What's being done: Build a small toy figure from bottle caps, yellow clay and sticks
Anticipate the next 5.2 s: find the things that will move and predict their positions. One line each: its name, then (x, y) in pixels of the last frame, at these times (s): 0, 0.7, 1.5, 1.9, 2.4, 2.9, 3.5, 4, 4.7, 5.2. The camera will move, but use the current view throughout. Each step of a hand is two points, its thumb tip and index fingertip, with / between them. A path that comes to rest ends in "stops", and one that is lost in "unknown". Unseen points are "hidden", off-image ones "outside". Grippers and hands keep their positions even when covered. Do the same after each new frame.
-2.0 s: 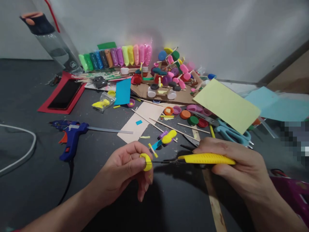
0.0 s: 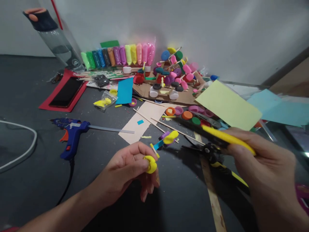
yellow utility knife: (220, 135) (209, 128) (211, 134) stops
small yellow clay piece: (151, 164) (157, 174) (162, 176) (162, 176) (161, 176) (164, 177) (162, 178) (161, 173) stops
left hand: (152, 158)/(155, 161) (160, 171)/(159, 173) (155, 177)/(167, 176) (155, 176)/(164, 177) (161, 174)/(161, 176) (159, 175)/(162, 176) (156, 175)/(163, 175) (161, 170)/(164, 173) (156, 172)/(162, 174) (156, 176)/(162, 168)
right hand: (223, 140)/(215, 135) (208, 142)/(206, 136) (168, 177)/(164, 178) (167, 178)/(164, 181) (166, 183)/(164, 184) (169, 180)/(166, 180) (168, 181)/(166, 183) (167, 174)/(165, 173) (163, 174)/(161, 175) (162, 170)/(160, 173)

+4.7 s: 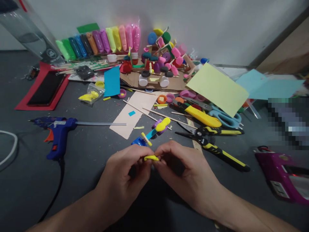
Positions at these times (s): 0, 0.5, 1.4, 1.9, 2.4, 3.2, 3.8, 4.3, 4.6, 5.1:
small yellow clay piece: (152, 158) (154, 159) (159, 160) (158, 157) (158, 158) (152, 160) (150, 158) (151, 161) (146, 159) (140, 146)
left hand: (149, 159)/(155, 160) (150, 163)/(155, 154) (147, 166)/(159, 159) (148, 158)/(151, 162) (150, 158)/(152, 159) (153, 156)/(152, 160) (152, 155)/(151, 158) (151, 156)/(153, 158) (144, 152)/(147, 153) (138, 143)/(139, 143)
right hand: (156, 160)/(154, 161) (155, 157)/(153, 160) (158, 161)/(153, 164) (156, 157)/(150, 157) (155, 159)/(147, 153) (154, 163)/(149, 157) (154, 166)/(155, 160) (157, 161)/(157, 165) (157, 155)/(157, 162) (150, 149)/(146, 146)

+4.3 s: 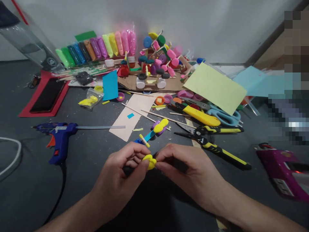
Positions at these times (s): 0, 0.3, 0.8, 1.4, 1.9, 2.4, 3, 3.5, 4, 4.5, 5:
small yellow clay piece: (150, 162) (144, 160) (139, 148) (142, 149) (142, 146) (142, 145) (144, 145) (145, 146) (145, 147) (147, 149) (147, 150)
left hand: (149, 158)/(152, 159) (143, 154)/(146, 155) (137, 145)/(138, 145) (138, 146)/(141, 145) (138, 142)/(140, 142) (138, 141)/(142, 138) (140, 140)/(144, 140) (140, 140)/(145, 140) (141, 141)/(146, 142) (144, 144)/(147, 143) (144, 144)/(147, 143)
right hand: (156, 162)/(155, 166) (156, 156)/(155, 163) (149, 150)/(145, 147) (147, 147)/(147, 153) (146, 146)/(146, 150) (148, 147)/(146, 147) (149, 144)/(147, 145) (150, 144)/(147, 146) (151, 145)/(146, 143) (152, 145)/(146, 145) (151, 145)/(146, 146)

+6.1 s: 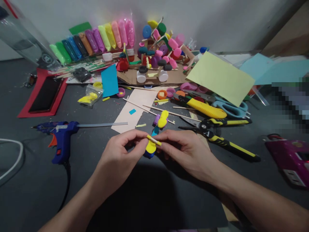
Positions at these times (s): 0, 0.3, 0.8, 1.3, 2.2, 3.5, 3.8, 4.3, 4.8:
bottle-cap toy bike with yellow seat: (156, 131) (156, 132) (155, 133) (156, 132) (161, 140) (165, 161) stops
left hand: (147, 139)/(152, 140) (148, 142)/(153, 142) (148, 140)/(151, 142) (150, 157)/(150, 138) (148, 149)/(153, 143) (151, 152)/(155, 138) (156, 151)/(155, 143) (158, 150)/(155, 142) (152, 151)/(154, 138)
right hand: (157, 143)/(149, 143) (157, 143)/(149, 143) (157, 143)/(148, 144) (157, 143)/(148, 143) (180, 136)/(171, 136) (164, 162)/(168, 163) (165, 160)/(161, 157) (169, 160)/(159, 151) (169, 156)/(167, 159)

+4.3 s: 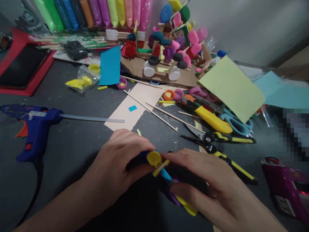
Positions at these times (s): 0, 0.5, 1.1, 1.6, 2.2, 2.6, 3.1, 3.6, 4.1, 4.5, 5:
bottle-cap toy bike with yellow seat: (166, 175) (166, 176) (154, 177) (155, 177) stops
left hand: (157, 163)/(155, 152) (148, 161)/(154, 146) (145, 158)/(147, 161) (145, 159)/(151, 159) (146, 161)/(151, 160) (150, 162)/(151, 156) (150, 162)/(157, 151) (151, 163)/(153, 155) (150, 163)/(151, 161) (150, 161)/(153, 157) (152, 162)/(153, 161)
right hand: (170, 179)/(160, 166) (171, 174)/(168, 178) (174, 173)/(161, 162) (173, 176)/(162, 160) (175, 178)/(166, 170) (168, 162)/(156, 152) (168, 163)/(154, 149) (169, 162)/(165, 167) (168, 169)/(165, 167) (168, 167)/(167, 169) (160, 167)/(160, 162)

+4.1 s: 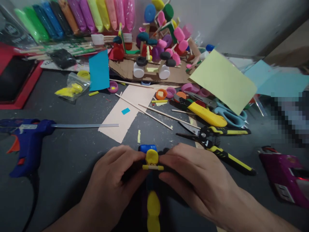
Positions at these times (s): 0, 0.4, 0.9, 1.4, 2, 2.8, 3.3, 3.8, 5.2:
left hand: (145, 164)/(146, 162) (146, 163)/(148, 158) (148, 164)/(149, 163) (147, 163)/(149, 162) (147, 164)/(148, 163) (149, 162)/(149, 157) (148, 166)/(151, 158) (146, 165)/(150, 158) (147, 168)/(152, 155)
right hand: (162, 170)/(160, 167) (162, 168)/(162, 170) (154, 169)/(154, 164) (156, 165)/(155, 163) (158, 168)/(156, 157) (164, 149)/(163, 150) (154, 148)/(155, 152) (151, 147)/(157, 155) (156, 149)/(156, 154)

